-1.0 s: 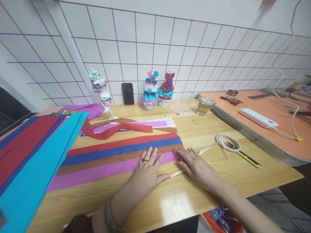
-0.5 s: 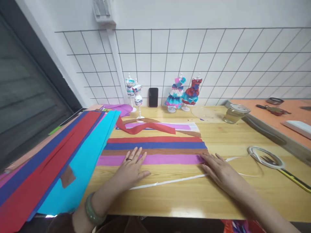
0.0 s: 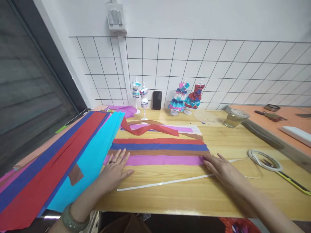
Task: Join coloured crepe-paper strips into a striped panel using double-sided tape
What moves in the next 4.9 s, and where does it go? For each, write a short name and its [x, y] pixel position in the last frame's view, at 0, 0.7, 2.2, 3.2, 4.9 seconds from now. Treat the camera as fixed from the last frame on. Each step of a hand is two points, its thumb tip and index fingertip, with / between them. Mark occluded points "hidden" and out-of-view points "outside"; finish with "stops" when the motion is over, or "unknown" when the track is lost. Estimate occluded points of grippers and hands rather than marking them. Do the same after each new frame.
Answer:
striped crepe-paper panel: [155, 151] [156, 150] [174, 145] stops
length of white double-sided tape: [180, 181] [180, 181] [179, 180] [173, 181] [173, 181]
left hand: [132, 170]/[130, 154] [133, 168]/[129, 151] [138, 178]/[137, 161] [123, 191]/[127, 178] [120, 180]/[124, 169]
right hand: [206, 164]/[201, 158] [200, 141]/[199, 143] [229, 162]/[223, 157] [232, 172]/[229, 170] unknown

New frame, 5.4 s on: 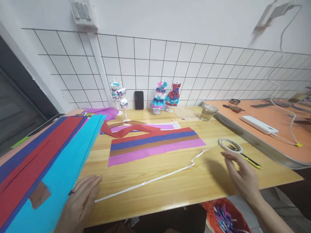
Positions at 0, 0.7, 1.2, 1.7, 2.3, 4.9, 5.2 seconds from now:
striped crepe-paper panel: [155, 144] [155, 144] [152, 144] [147, 143] [139, 141] stops
white crepe-paper strip: [147, 130] [147, 130] [147, 130] [147, 130] [148, 129] [176, 192] [157, 205]
left hand: [97, 191]/[102, 177] [113, 170]/[118, 158] [123, 156]/[125, 141] [123, 160]/[125, 144] [123, 160]/[124, 144] [119, 154]/[124, 146] [96, 149]/[120, 147]
right hand: [227, 161]/[223, 156] [197, 143]/[193, 136] [174, 136]/[174, 128] [175, 139]/[174, 130] [178, 123]/[178, 122] [169, 153]/[161, 142] [110, 147]/[104, 145]

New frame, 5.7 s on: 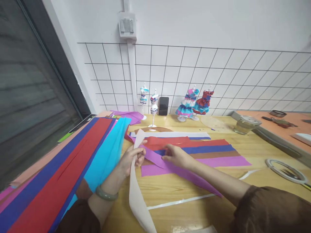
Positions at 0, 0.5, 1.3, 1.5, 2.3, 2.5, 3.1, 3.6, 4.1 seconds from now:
white crepe-paper strip: [143, 217] [146, 216] [147, 214] [145, 212] [145, 207] [145, 211] [148, 218] [160, 195] [192, 188]
purple crepe-paper strip: [170, 166] [167, 178] [161, 179] [163, 167] [169, 140] [172, 139] stops
left hand: [143, 148]/[146, 142] [137, 145]/[140, 139] [141, 149]/[143, 145] [141, 149]/[143, 144] [143, 149]/[145, 144] [143, 149]/[144, 144] [137, 145]/[138, 138] [131, 140]/[136, 134] [152, 162]/[153, 161]
right hand: [163, 155]/[162, 149] [162, 167]/[162, 170] [175, 192]/[159, 182] unknown

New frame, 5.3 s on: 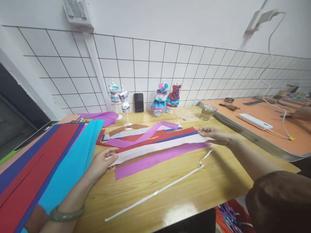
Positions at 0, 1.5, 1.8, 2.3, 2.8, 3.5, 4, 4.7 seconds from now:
left hand: [120, 154]/[119, 149] [113, 153]/[116, 148] [113, 153]/[116, 148] [114, 153]/[116, 149] [114, 153]/[117, 149] [121, 158]/[122, 154] [138, 189]/[128, 198] [131, 173]/[122, 185]

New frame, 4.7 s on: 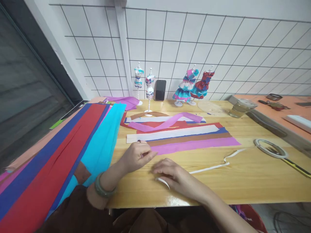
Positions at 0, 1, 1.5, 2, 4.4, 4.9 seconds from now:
length of white double-sided tape: [202, 170] [213, 174] [219, 175] [205, 177] [216, 206] [233, 214]
left hand: [156, 153]/[147, 161] [157, 189]/[164, 194] [167, 198]/[171, 208] [174, 204]/[178, 212] unknown
right hand: [159, 179]/[153, 176] [161, 181]/[158, 183] [173, 193]/[162, 171] [205, 175]/[194, 167] [254, 193]/[242, 182] [260, 190]/[249, 189]

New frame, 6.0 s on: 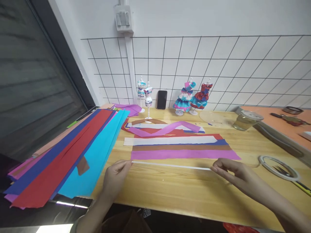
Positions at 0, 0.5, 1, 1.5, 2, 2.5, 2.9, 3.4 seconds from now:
length of white double-sided tape: [177, 166] [170, 155] [167, 155] stops
left hand: [131, 162]/[134, 166] [133, 154]/[133, 158] [132, 154]/[131, 159] stops
right hand: [214, 170]/[217, 176] [197, 155]/[202, 161] [193, 155]/[196, 160] [193, 155]/[196, 159] [193, 154]/[198, 160] [193, 152]/[196, 158] [192, 153]/[195, 159] [192, 155]/[194, 161]

